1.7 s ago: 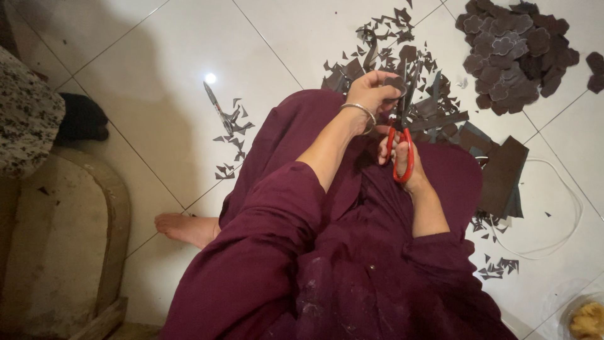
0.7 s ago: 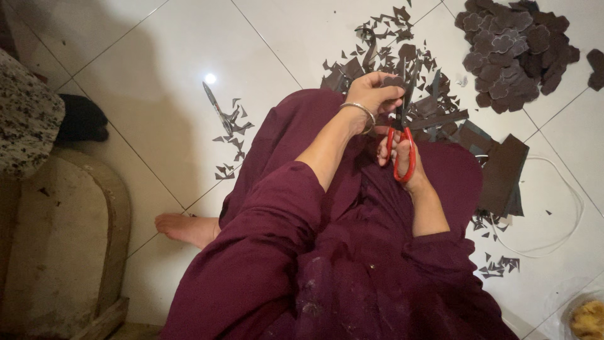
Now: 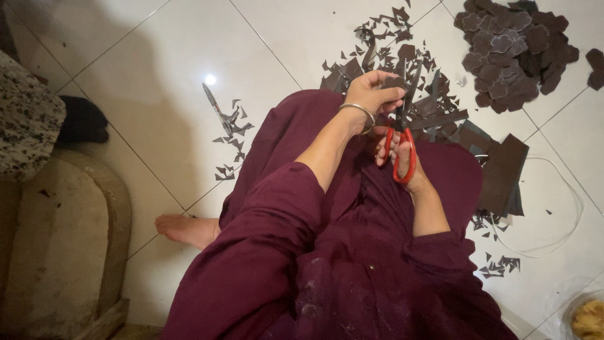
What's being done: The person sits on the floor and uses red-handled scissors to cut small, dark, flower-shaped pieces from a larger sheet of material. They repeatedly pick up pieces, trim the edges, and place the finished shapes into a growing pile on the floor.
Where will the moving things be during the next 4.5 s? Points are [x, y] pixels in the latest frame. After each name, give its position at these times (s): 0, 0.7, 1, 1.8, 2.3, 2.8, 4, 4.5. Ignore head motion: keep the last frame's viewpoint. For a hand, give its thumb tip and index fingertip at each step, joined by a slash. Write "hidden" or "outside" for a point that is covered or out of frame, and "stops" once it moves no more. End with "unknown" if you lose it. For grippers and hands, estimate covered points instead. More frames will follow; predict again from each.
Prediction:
right hand: [413, 148]/[377, 131] [419, 147]/[379, 138] [420, 149]/[380, 142] [428, 137]/[384, 127] [420, 141]/[383, 129] [409, 145]/[378, 128] [411, 146]/[378, 134] [418, 148]/[381, 137]

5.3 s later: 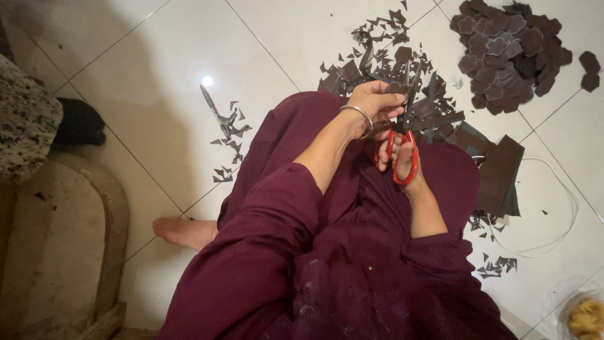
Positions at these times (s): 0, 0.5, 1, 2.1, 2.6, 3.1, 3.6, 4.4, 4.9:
small dark flower-shaped piece: [396, 91] [394, 89] [392, 85] [381, 82] [387, 81] [394, 84] [393, 87] [392, 95] [388, 90]
left hand: [403, 97]/[395, 95] [397, 94]/[392, 93] [392, 89]/[388, 90] [382, 86]/[380, 90] [384, 82]/[382, 83] [392, 90]/[393, 80] [385, 91]/[389, 87] [393, 89]/[396, 84] [396, 94]/[400, 75]
right hand: [415, 151]/[380, 142] [414, 148]/[379, 142] [413, 148]/[379, 143] [412, 146]/[377, 149] [416, 141]/[379, 126] [412, 141]/[377, 131] [416, 138]/[377, 132] [412, 143]/[379, 146] [415, 143]/[374, 134]

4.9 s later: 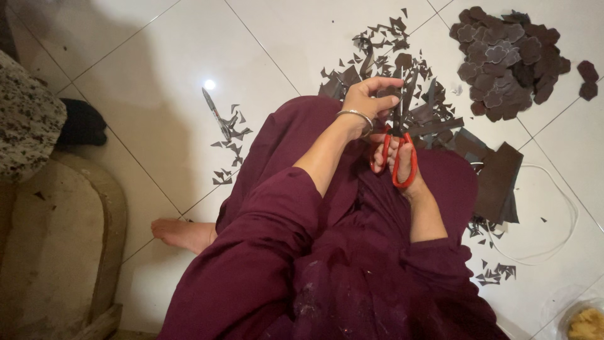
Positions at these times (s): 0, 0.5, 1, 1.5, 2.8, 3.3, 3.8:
red-handled scissors: [397, 127] [398, 128] [398, 128] [398, 128] [404, 125] [454, 127] [442, 136]
left hand: [397, 99]/[401, 82] [397, 102]/[397, 80] [397, 103]/[395, 80] [395, 102]/[394, 79] [384, 91]/[394, 83] [379, 85]/[385, 74] [348, 93]/[354, 93]
right hand: [415, 148]/[374, 139] [415, 148]/[374, 140] [416, 150]/[373, 140] [417, 152]/[375, 143] [416, 145]/[380, 135] [482, 144]/[433, 135] [460, 135]/[436, 123]

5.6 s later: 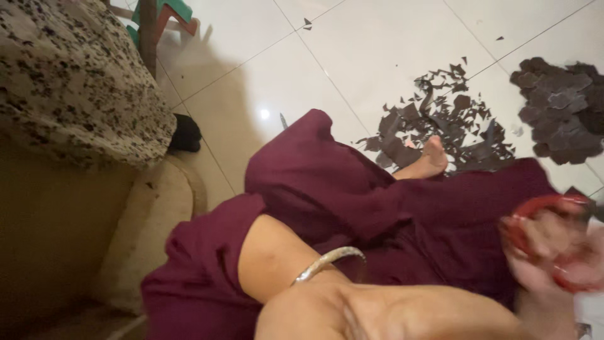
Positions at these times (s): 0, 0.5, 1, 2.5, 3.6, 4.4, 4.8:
red-handled scissors: [557, 236] hidden hidden [564, 183] [512, 164] stops

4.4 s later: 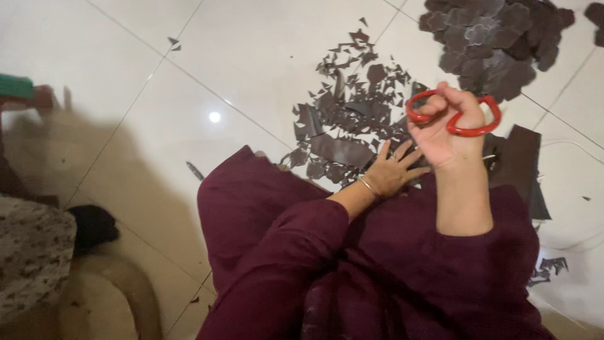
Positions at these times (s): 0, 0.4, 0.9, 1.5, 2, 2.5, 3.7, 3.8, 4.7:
red-handled scissors: [453, 110] [451, 113] [460, 119] [476, 115] [579, 131] [581, 129] [586, 126] [587, 122] [457, 82]
large dark brown sheet: [516, 162] [516, 162] [516, 162] [484, 143] [469, 135] [467, 145] [472, 148] [472, 147] [499, 140]
left hand: [405, 197]/[428, 169] [365, 154]/[368, 146] [437, 183]/[455, 165] [420, 138]/[423, 121] [466, 184]/[480, 176] [418, 162]/[436, 116] [444, 190]/[437, 175] [445, 178]/[438, 175] [366, 125]/[370, 108]
right hand: [448, 91]/[444, 90] [453, 91]/[445, 88] [464, 95]/[458, 92] [490, 90]/[480, 84] [587, 108]/[589, 87] [585, 107]/[589, 87] [589, 107]/[594, 99] [598, 109]/[598, 108] [417, 96]/[420, 94]

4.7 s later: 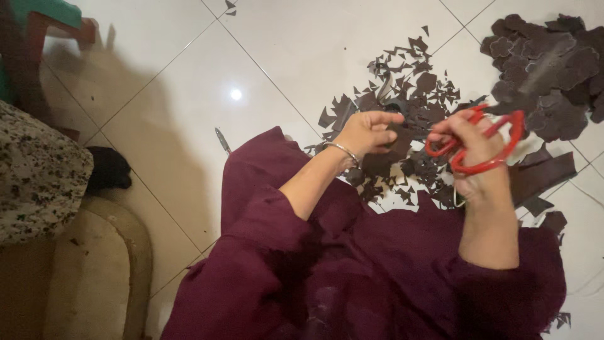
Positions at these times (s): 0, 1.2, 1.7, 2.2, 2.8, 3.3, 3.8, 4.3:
red-handled scissors: [500, 113] [496, 108] [423, 126] stops
dark piece with flower outline: [396, 142] [413, 121] [395, 95] [402, 94] stops
left hand: [394, 136]/[402, 120] [422, 131]/[420, 112] [395, 98]/[397, 96] [406, 100]/[405, 93] [406, 100]/[405, 92] [407, 100]/[406, 90] [409, 99]/[409, 89] [407, 97]/[408, 83]
right hand: [454, 119]/[458, 117] [439, 130]/[456, 118] [411, 142]/[408, 134] [412, 147]/[401, 136] [416, 147]/[396, 142] [421, 150]/[394, 140] [424, 153]/[401, 151] [427, 147]/[399, 142]

